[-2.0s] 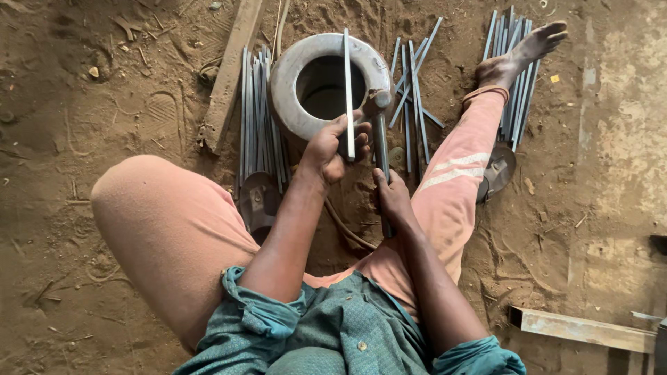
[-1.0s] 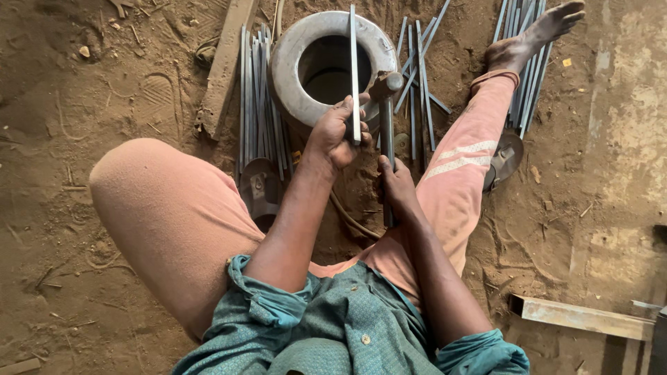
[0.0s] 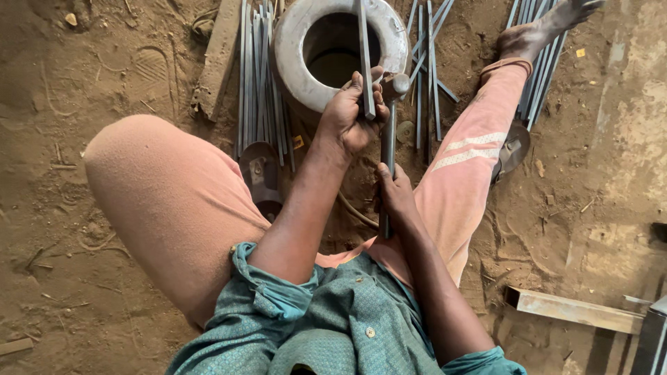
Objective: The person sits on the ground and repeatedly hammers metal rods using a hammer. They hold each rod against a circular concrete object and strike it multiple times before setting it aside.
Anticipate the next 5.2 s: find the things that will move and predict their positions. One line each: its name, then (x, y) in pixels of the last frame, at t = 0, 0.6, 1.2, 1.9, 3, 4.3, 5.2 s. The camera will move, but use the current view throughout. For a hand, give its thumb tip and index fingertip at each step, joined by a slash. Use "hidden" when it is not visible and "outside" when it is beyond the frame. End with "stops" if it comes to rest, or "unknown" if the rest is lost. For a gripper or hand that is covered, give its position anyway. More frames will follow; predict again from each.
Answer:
hammer with metal handle: (389, 143) (389, 142) (388, 144) (387, 156) (401, 168) (390, 120) (390, 146)
square metal rod: (366, 54) (365, 55) (366, 61) (364, 63) (358, 70) (366, 51) (354, 47)
left hand: (357, 74)/(377, 71) (355, 71)/(376, 71) (352, 70)/(372, 78) (364, 87)/(371, 93) (349, 136)/(346, 145) (349, 111)/(357, 126) (336, 63)/(388, 104)
right hand: (381, 164)/(380, 174) (381, 164)/(380, 175) (380, 166)/(379, 177) (379, 178)/(376, 191) (395, 177)/(386, 183) (385, 148)/(386, 160) (382, 150)/(382, 163)

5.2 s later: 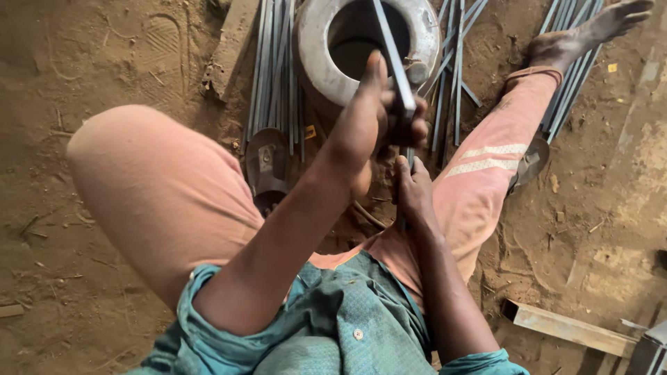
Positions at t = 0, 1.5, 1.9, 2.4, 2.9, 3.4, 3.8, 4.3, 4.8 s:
hammer with metal handle: (407, 151) (409, 146) (409, 145) (410, 147) (409, 150) (410, 156) (409, 164) (410, 160) (410, 130)
square metal rod: (391, 47) (399, 36) (402, 36) (403, 41) (405, 49) (404, 53) (404, 55) (403, 60) (369, 77)
left hand: (370, 63)/(419, 112) (410, 59)/(420, 100) (408, 63)/(416, 98) (415, 63)/(422, 87) (410, 74)/(419, 93) (405, 79)/(416, 105) (402, 85)/(427, 101) (411, 91)/(419, 114) (362, 145)/(362, 169)

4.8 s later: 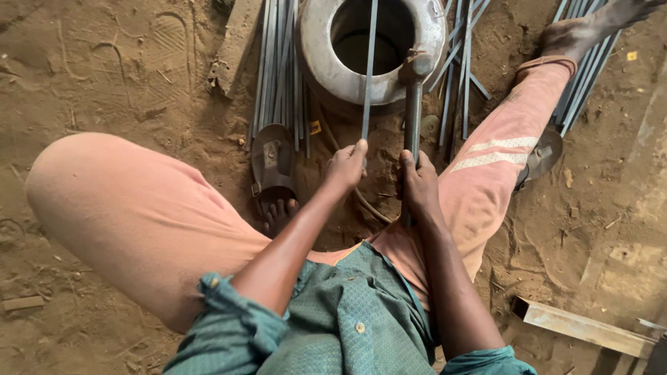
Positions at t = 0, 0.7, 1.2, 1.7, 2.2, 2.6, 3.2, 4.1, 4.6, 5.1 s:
hammer with metal handle: (413, 125) (466, 12) outside (452, 55) (425, 115) (421, 118) (421, 118) (422, 49) (436, 107) (426, 118)
square metal rod: (370, 71) (369, 54) (371, 50) (368, 49) (373, 56) (388, 44) (381, 55) (375, 48) (377, 56) (384, 48)
left hand: (364, 140)/(364, 165) (364, 92)/(367, 118) (363, 107)/(364, 130) (361, 111)/(370, 133) (354, 57)/(398, 75) (368, 38)/(410, 59) (373, 56)/(389, 90) (374, 84)/(374, 115) (373, 82)/(387, 100) (371, 64)/(394, 68)
right hand: (406, 151)/(404, 165) (441, 52)/(430, 63) (461, 0)/(448, 23) (439, 88)/(435, 110) (414, 138)/(412, 153) (410, 144)/(408, 156) (410, 146)/(409, 159) (423, 85)/(420, 101) (426, 134)/(423, 146) (415, 145)/(412, 158)

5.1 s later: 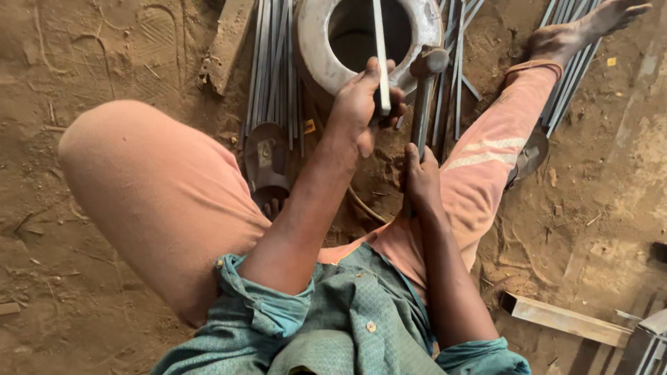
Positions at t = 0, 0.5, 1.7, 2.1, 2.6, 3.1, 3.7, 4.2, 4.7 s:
hammer with metal handle: (422, 117) (420, 131) (419, 132) (418, 132) (395, 150) (399, 139) (405, 143) stops
square metal rod: (380, 47) (402, 53) (410, 63) (409, 65) (440, 47) (435, 99) stops
left hand: (370, 62)/(392, 66) (391, 63)/(415, 61) (396, 62)/(422, 66) (402, 67)/(421, 70) (454, 53)/(460, 66) (402, 239)/(393, 236) (362, 278)/(363, 262) (360, 281)/(362, 267) (358, 293)/(353, 279)
right hand: (411, 144)/(408, 157) (410, 146)/(407, 159) (409, 146)/(406, 159) (406, 147)/(403, 160) (384, 170)/(385, 180) (390, 168)/(389, 178) stops

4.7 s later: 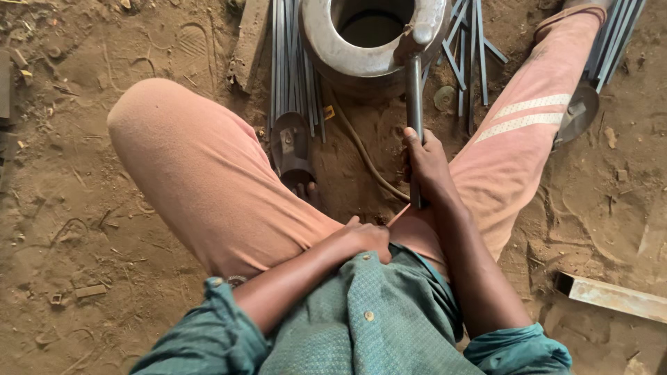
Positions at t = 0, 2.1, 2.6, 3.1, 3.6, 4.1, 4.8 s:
hammer with metal handle: (415, 102) (404, 93) (404, 93) (401, 94) (414, 99) (433, 97) (438, 122)
right hand: (407, 129)/(407, 143) (396, 121)/(399, 129) (397, 122)/(399, 130) (395, 125)/(400, 136) (408, 130)/(411, 145) (431, 127)/(431, 141) (429, 146)/(431, 158)

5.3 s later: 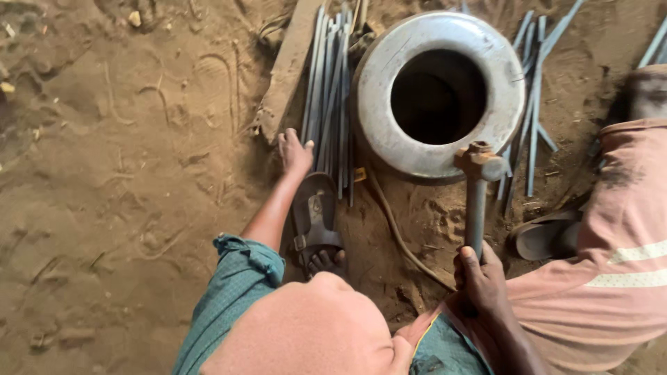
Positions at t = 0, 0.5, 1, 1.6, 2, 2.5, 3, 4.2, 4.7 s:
hammer with metal handle: (475, 217) (469, 219) (470, 211) outside (497, 77) outside (518, 161) outside (524, 145)
square metal rod: (312, 78) (308, 87) (348, 120) (376, 99) (376, 95) (373, 97) (368, 102) stops
left hand: (315, 136)/(294, 123) (302, 119)/(295, 121) (318, 157)/(314, 152) (330, 143)/(327, 139) (330, 145)/(329, 128) (330, 145)/(329, 131) (336, 146)/(333, 139) (326, 150)/(319, 150) (328, 149)/(318, 149)
right hand: (464, 248)/(462, 255) (460, 249)/(458, 254) (458, 240)/(457, 240) (617, 172)/(603, 153) (488, 120)/(492, 121) (586, 69)/(578, 64) (508, 186)/(513, 183) outside (500, 182)/(498, 188)

